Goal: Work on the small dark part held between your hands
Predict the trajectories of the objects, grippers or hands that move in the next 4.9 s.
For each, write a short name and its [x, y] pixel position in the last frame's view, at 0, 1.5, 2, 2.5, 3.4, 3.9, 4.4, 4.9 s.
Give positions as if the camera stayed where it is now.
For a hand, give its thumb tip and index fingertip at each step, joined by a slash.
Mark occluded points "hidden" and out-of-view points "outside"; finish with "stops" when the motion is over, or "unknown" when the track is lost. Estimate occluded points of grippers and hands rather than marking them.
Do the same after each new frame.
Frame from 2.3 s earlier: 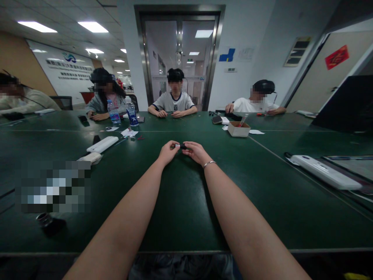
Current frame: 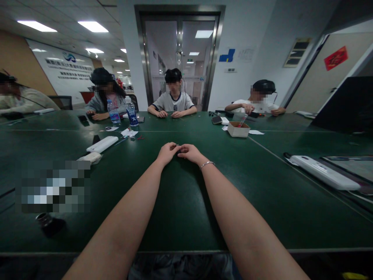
small black plastic part: [180, 149] [326, 211] hidden hidden [335, 214] stops
small black part with metal ring: [50, 225] hidden [76, 205] [125, 169] [179, 146] stops
right hand: [179, 156]/[178, 150] [334, 205]/[320, 204] unknown

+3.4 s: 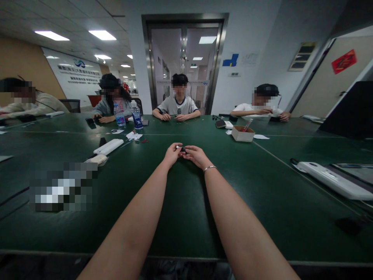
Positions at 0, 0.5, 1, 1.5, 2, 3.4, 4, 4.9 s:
left hand: [183, 146]/[183, 145] [181, 146]/[182, 150] [181, 148]/[181, 147] [181, 147]/[180, 151] [178, 145]/[176, 156] [181, 146]/[181, 146] [179, 147]/[181, 148] [182, 147]/[184, 148]

